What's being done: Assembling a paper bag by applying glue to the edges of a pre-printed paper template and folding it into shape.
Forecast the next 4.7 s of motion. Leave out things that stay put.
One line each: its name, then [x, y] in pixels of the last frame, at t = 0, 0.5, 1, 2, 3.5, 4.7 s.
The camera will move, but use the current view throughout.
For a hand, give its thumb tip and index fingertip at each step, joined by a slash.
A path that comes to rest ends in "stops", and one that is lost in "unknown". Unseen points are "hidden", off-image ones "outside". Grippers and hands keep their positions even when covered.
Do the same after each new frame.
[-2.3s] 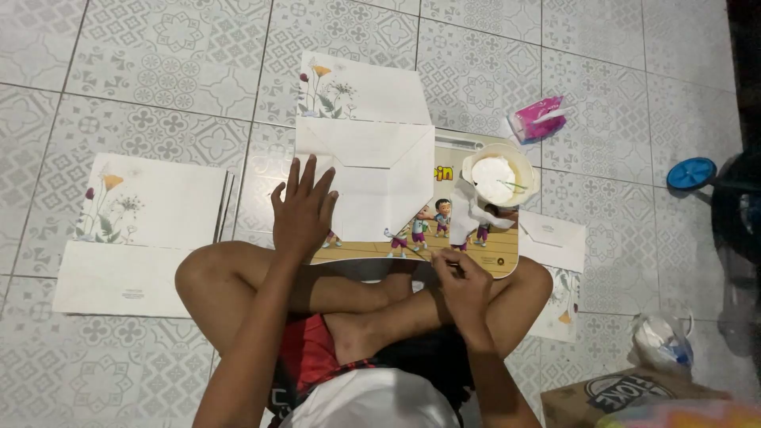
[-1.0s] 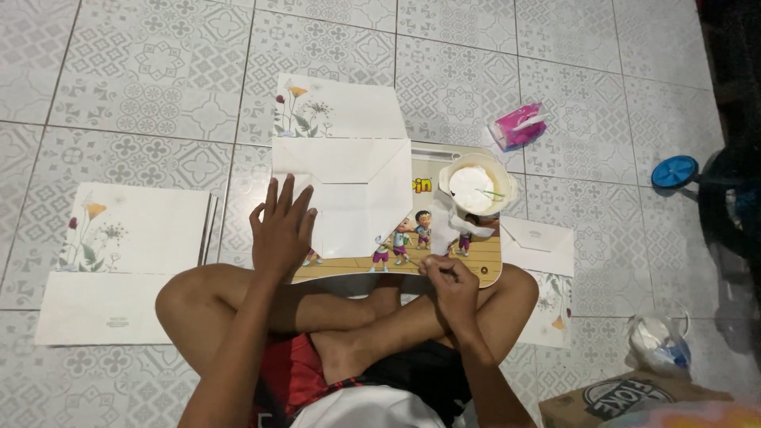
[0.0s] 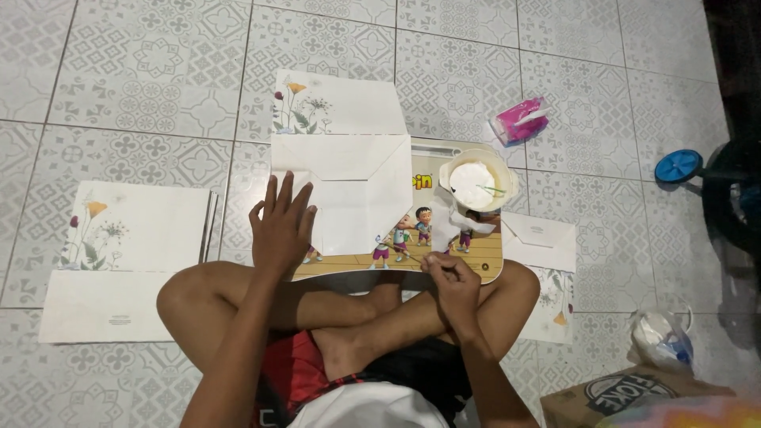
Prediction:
white floral paper bag: [340, 160] [340, 160] [340, 160] [344, 159] [331, 160] [288, 198]
thin blue-tipped glue brush: [405, 253] [418, 241] [428, 225] [423, 232] [448, 210] [394, 262]
left hand: [314, 207]/[310, 188] [315, 207]/[311, 188] [316, 207]/[312, 188] [320, 169]/[312, 139] [311, 184]/[310, 148] [350, 234]/[315, 208]
right hand: [429, 260]/[434, 267] [433, 252]/[438, 258] [448, 237]/[450, 241] [443, 240]/[446, 247] [472, 228]/[473, 235] [413, 271]/[420, 279]

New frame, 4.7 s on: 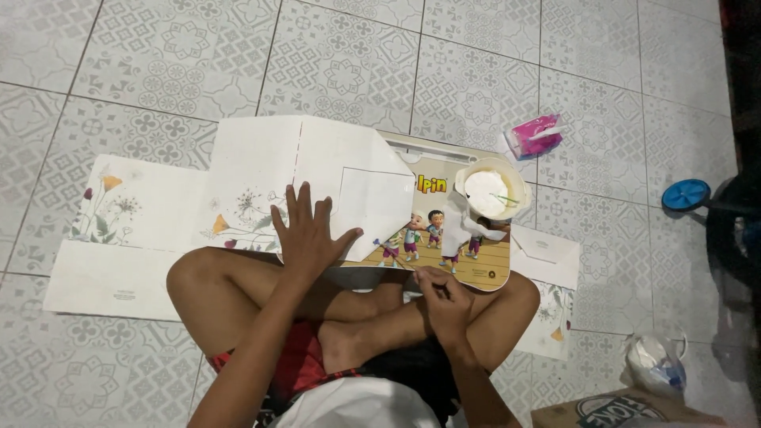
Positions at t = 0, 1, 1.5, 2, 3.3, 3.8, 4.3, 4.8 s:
thin blue-tipped glue brush: [401, 262] [410, 252] [390, 267] [404, 259] [416, 253] [396, 266] [468, 228] [517, 200]
right hand: [419, 272]/[426, 282] [423, 265]/[427, 272] [406, 276]/[413, 288] [415, 275]/[419, 285] [436, 260]/[440, 270] [413, 270]/[418, 277] [500, 243]/[503, 244] [526, 210]/[529, 208]

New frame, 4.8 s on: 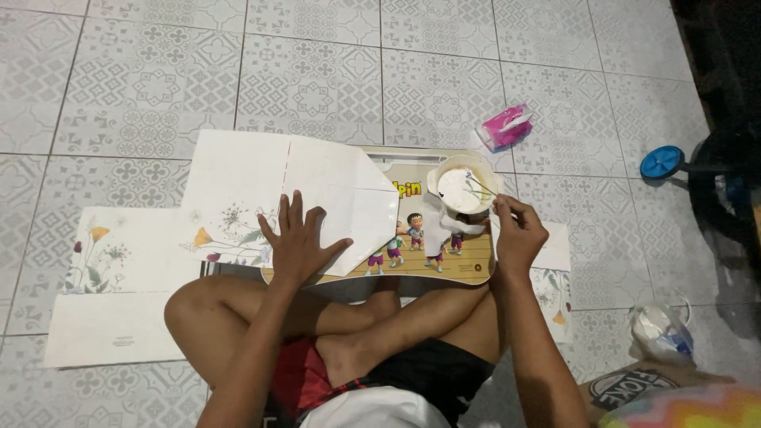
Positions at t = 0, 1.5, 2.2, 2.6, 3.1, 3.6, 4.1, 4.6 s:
thin blue-tipped glue brush: [490, 193] [470, 217] [410, 261] [372, 286] [407, 256] [404, 260] [409, 255] [415, 246]
right hand: [500, 201]/[502, 199] [491, 228]/[495, 233] [426, 270]/[432, 274] [376, 304]/[380, 306] [422, 264]/[426, 268] [420, 267]/[423, 272] [427, 263]/[432, 268] [431, 254]/[436, 258]

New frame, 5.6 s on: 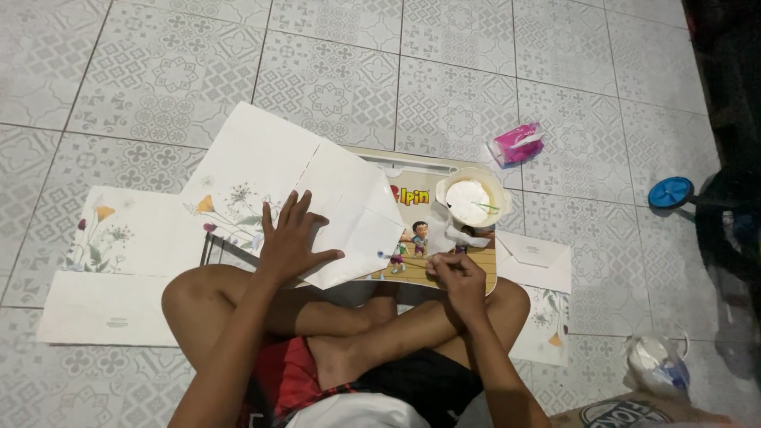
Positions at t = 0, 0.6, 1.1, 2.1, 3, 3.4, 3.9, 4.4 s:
white floral paper bag: [294, 200] [293, 199] [293, 199] [291, 194] [328, 191] [325, 191] [327, 181] [323, 181]
thin blue-tipped glue brush: [411, 263] [413, 263] [425, 221] [405, 190] [499, 217] [496, 227] stops
left hand: [345, 253]/[324, 224] [343, 251]/[323, 223] [344, 252]/[323, 222] [342, 253]/[321, 224] [342, 221]/[343, 206] [330, 214]/[337, 198] [331, 203]/[337, 183] [323, 197]/[336, 182]
right hand: [436, 260]/[437, 261] [435, 256]/[439, 258] [442, 222]/[448, 223] [412, 190]/[415, 188] [498, 226]/[501, 212] [374, 337]/[373, 320] [350, 292]/[363, 274] [333, 262]/[336, 231]

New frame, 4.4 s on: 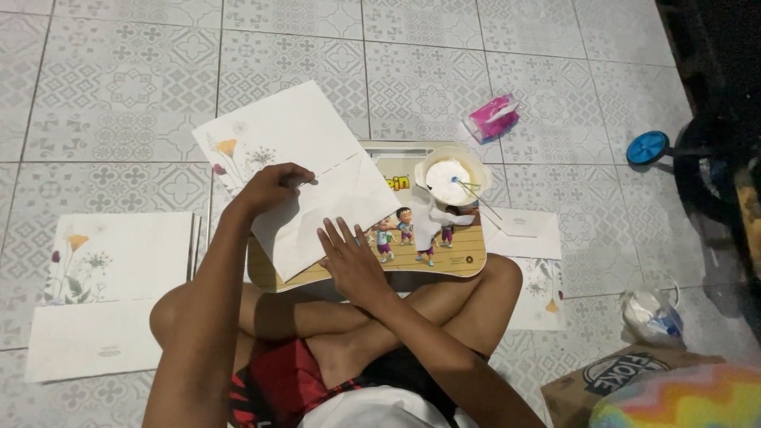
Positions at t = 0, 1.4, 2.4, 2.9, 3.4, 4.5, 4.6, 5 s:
crumpled white tissue: [427, 226] [424, 230] [295, 232] [295, 220] [311, 218] [324, 207] [324, 195] [308, 202]
left hand: [299, 194]/[311, 178] [299, 247]/[283, 209] [292, 245]/[280, 213] [290, 247]/[281, 217] [288, 246]/[289, 222] [291, 244]/[283, 215] stops
right hand: [318, 259]/[317, 228] [415, 241]/[439, 228] [321, 247]/[312, 241] [316, 240]/[315, 231] [331, 229]/[323, 223] [352, 213]/[350, 214] [353, 204]/[349, 205] [340, 203]/[333, 205]

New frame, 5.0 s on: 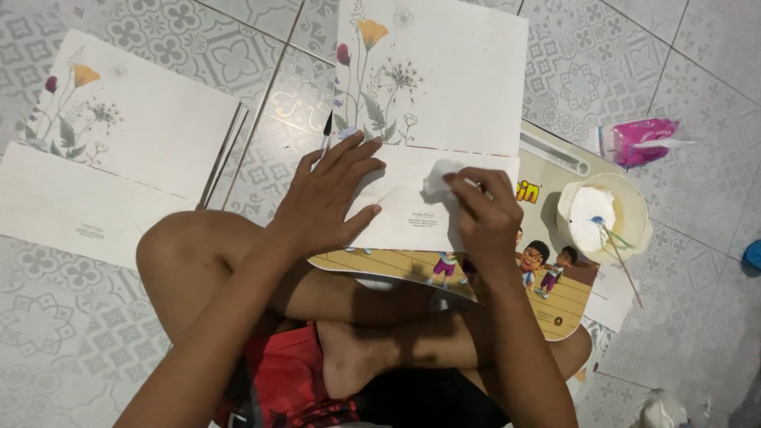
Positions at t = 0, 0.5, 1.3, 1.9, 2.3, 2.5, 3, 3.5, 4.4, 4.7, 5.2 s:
crumpled white tissue: [441, 182] [443, 198] [488, 205] [470, 219] [388, 198] [386, 197] [393, 194] [407, 188] [432, 208] [371, 223] [391, 201]
left hand: [377, 210]/[381, 166] [378, 205]/[385, 165] [381, 204]/[382, 162] [378, 202]/[381, 158] [374, 209]/[385, 153] [368, 219]/[386, 151] [354, 240]/[395, 157] stops
right hand: [456, 185]/[448, 183] [452, 204]/[448, 206] [501, 226]/[491, 214] [485, 236]/[472, 223] [410, 219]/[390, 199] [411, 213]/[390, 201] [414, 204]/[399, 191] [426, 200]/[411, 185] [422, 204]/[431, 183] [373, 217]/[370, 206] [401, 197]/[394, 192]

